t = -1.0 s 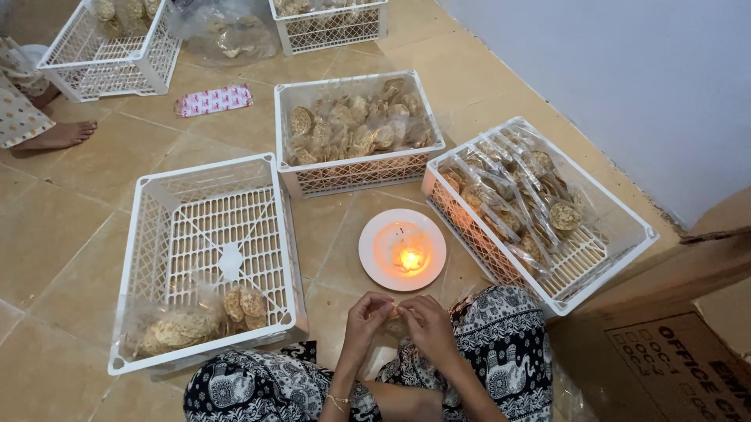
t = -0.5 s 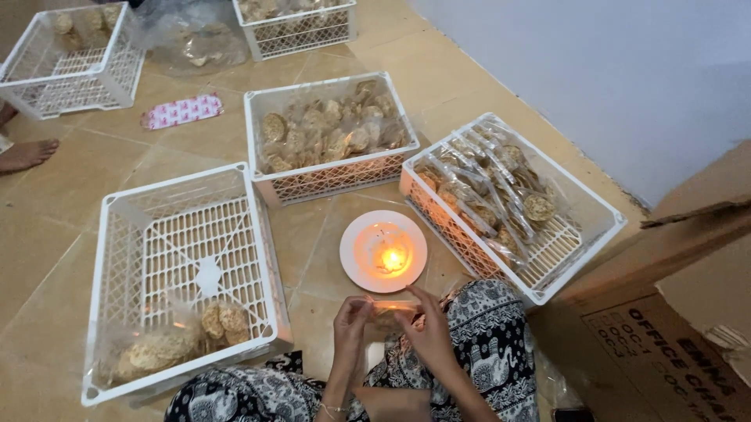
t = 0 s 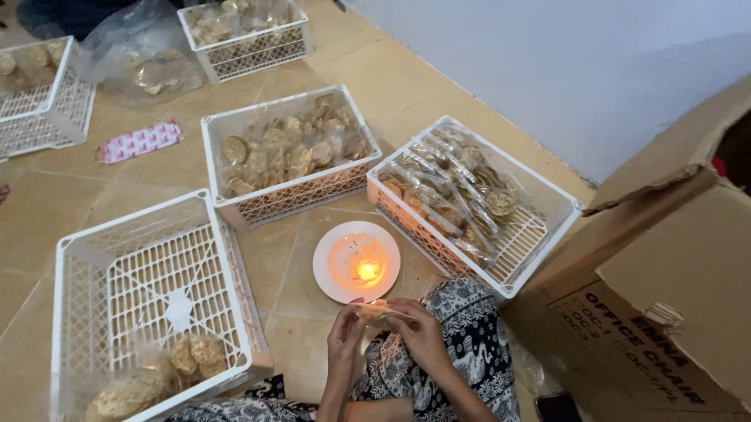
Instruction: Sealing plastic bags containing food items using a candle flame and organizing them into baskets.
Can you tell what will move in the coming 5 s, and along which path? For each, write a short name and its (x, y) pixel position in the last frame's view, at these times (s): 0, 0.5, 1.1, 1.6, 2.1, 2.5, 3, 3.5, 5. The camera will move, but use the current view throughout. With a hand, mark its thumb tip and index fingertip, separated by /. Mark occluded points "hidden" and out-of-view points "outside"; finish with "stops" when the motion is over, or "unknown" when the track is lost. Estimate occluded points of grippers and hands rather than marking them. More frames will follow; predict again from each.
small clear plastic bag of round crackers: (377, 313) (461, 263) (485, 248) (500, 232) (548, 192) (548, 182) (522, 188) (511, 183) (516, 184)
left hand: (364, 320)/(361, 304) (400, 315)/(400, 302) (470, 294)/(470, 290) (493, 255)/(493, 257) (496, 275)/(482, 258) (497, 269)/(482, 258) (492, 271)/(474, 247) (497, 269)/(472, 246) (419, 322)/(421, 300)
right hand: (391, 323)/(386, 307) (469, 275)/(467, 264) (492, 273)/(491, 262) (490, 249)/(498, 244) (546, 194)/(553, 189) (558, 198)/(559, 185) (538, 195)/(531, 187) (519, 183)/(533, 185) (407, 252)/(418, 232)

